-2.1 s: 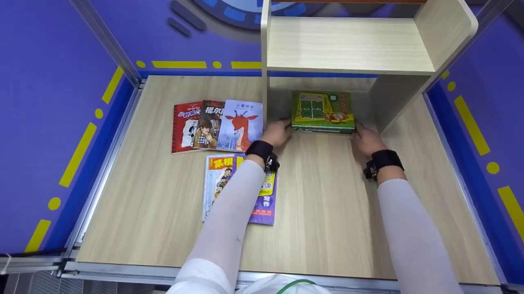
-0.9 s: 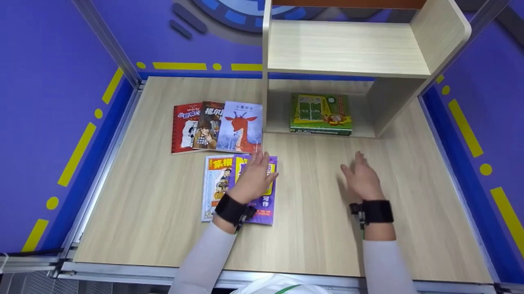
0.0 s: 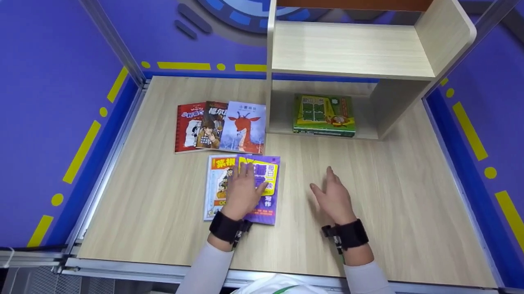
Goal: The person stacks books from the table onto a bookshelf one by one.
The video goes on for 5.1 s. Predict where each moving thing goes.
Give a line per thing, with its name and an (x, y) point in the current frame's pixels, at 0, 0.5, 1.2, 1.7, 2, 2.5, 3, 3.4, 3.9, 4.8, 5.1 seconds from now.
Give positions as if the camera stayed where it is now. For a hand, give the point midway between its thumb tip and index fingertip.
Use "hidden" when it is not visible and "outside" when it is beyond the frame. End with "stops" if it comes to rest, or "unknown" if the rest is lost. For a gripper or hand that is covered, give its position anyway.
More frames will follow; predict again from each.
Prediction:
purple and yellow book: (256, 189) (256, 189) (254, 187) (259, 192) (261, 190) (293, 181) (319, 183) (305, 194) (293, 201) (298, 181) (305, 172)
left hand: (262, 176) (253, 181) (252, 184) (252, 185) (251, 183) (254, 177) (266, 171) (279, 153) (296, 169) (282, 156) (279, 158)
right hand: (324, 178) (287, 183) (285, 183) (274, 184) (279, 180) (315, 171) (336, 173) (320, 179) (304, 184) (333, 173) (332, 169)

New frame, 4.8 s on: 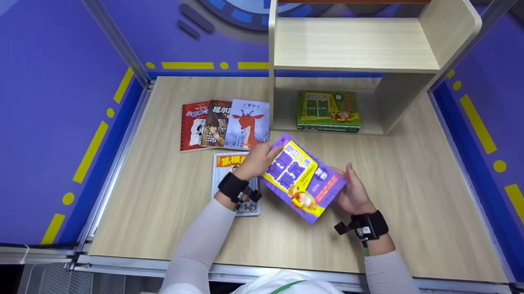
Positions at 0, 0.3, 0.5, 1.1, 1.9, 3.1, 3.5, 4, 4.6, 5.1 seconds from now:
purple and yellow book: (302, 177) (310, 168) (314, 171) (315, 167) (324, 151) (330, 121) (330, 119) (330, 118) (331, 112) (329, 108)
left hand: (286, 153) (283, 155) (285, 160) (285, 158) (300, 159) (308, 136) (308, 132) (305, 126) stops
right hand: (337, 168) (337, 165) (340, 166) (344, 163) (353, 165) (357, 135) (355, 135) (355, 131) (357, 128) (360, 126)

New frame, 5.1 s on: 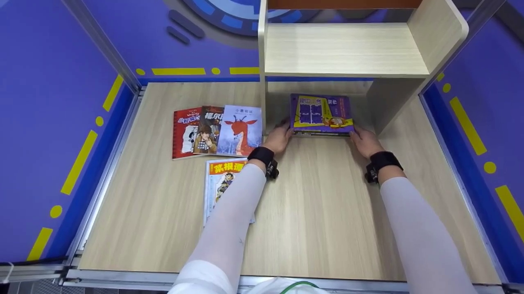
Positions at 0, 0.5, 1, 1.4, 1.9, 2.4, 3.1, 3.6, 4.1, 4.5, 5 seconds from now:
pale blue cartoon book with orange title: (229, 191) (229, 191) (229, 191) (229, 191) (229, 191) (229, 191) (229, 191) (229, 191) (229, 190) (235, 188) (250, 182)
left hand: (296, 127) (296, 127) (296, 128) (295, 127) (285, 141) (270, 159) (261, 173) (228, 172) (223, 188) (225, 182) (235, 176)
right hand: (353, 130) (354, 130) (355, 130) (358, 131) (366, 134) (334, 159) (321, 177) (286, 181) (263, 190) (265, 189) (286, 181)

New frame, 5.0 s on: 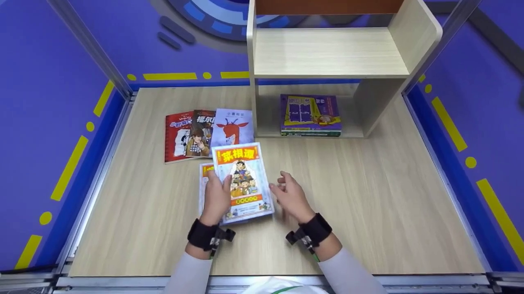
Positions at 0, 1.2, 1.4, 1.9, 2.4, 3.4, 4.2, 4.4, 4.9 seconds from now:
pale blue cartoon book with orange title: (242, 182) (275, 173) (281, 174) (289, 187) (291, 176) (305, 153) (321, 114) (326, 98) (334, 70)
left hand: (228, 177) (260, 180) (249, 173) (265, 175) (262, 172) (277, 158) (291, 121) (293, 105) (299, 77)
right hand: (278, 181) (305, 177) (311, 173) (313, 175) (327, 172) (337, 167) (357, 130) (363, 113) (366, 81)

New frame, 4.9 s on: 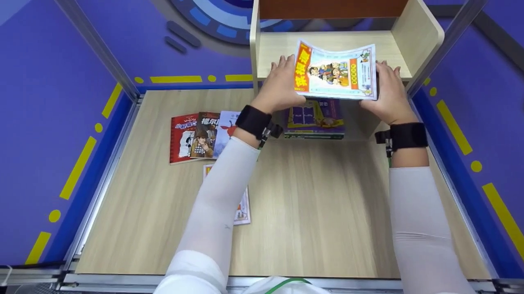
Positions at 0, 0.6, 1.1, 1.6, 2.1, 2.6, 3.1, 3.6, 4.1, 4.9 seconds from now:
pale blue cartoon book with orange title: (336, 73) (332, 74) (332, 72) (330, 66) (330, 62) (329, 58) stops
left hand: (302, 79) (299, 83) (297, 79) (293, 76) (291, 73) (291, 71) (290, 70) (290, 71) (284, 76) (283, 151)
right hand: (369, 84) (366, 85) (366, 82) (368, 78) (370, 73) (369, 72) (369, 70) (368, 71) (370, 75) (342, 139)

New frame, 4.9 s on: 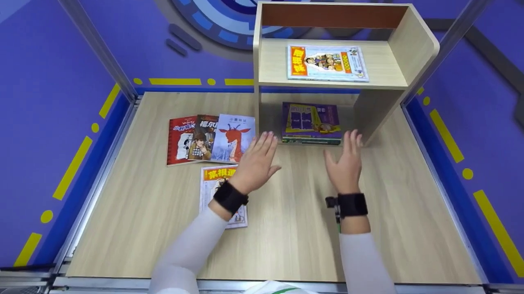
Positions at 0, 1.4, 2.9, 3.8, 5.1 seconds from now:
pale pink cartoon book with orange title: (224, 196) (224, 196) (242, 193) (268, 194) (281, 206)
left hand: (281, 154) (221, 189) (229, 187) (255, 191) (261, 190)
right hand: (339, 144) (255, 191) (265, 190) (289, 196) (306, 196)

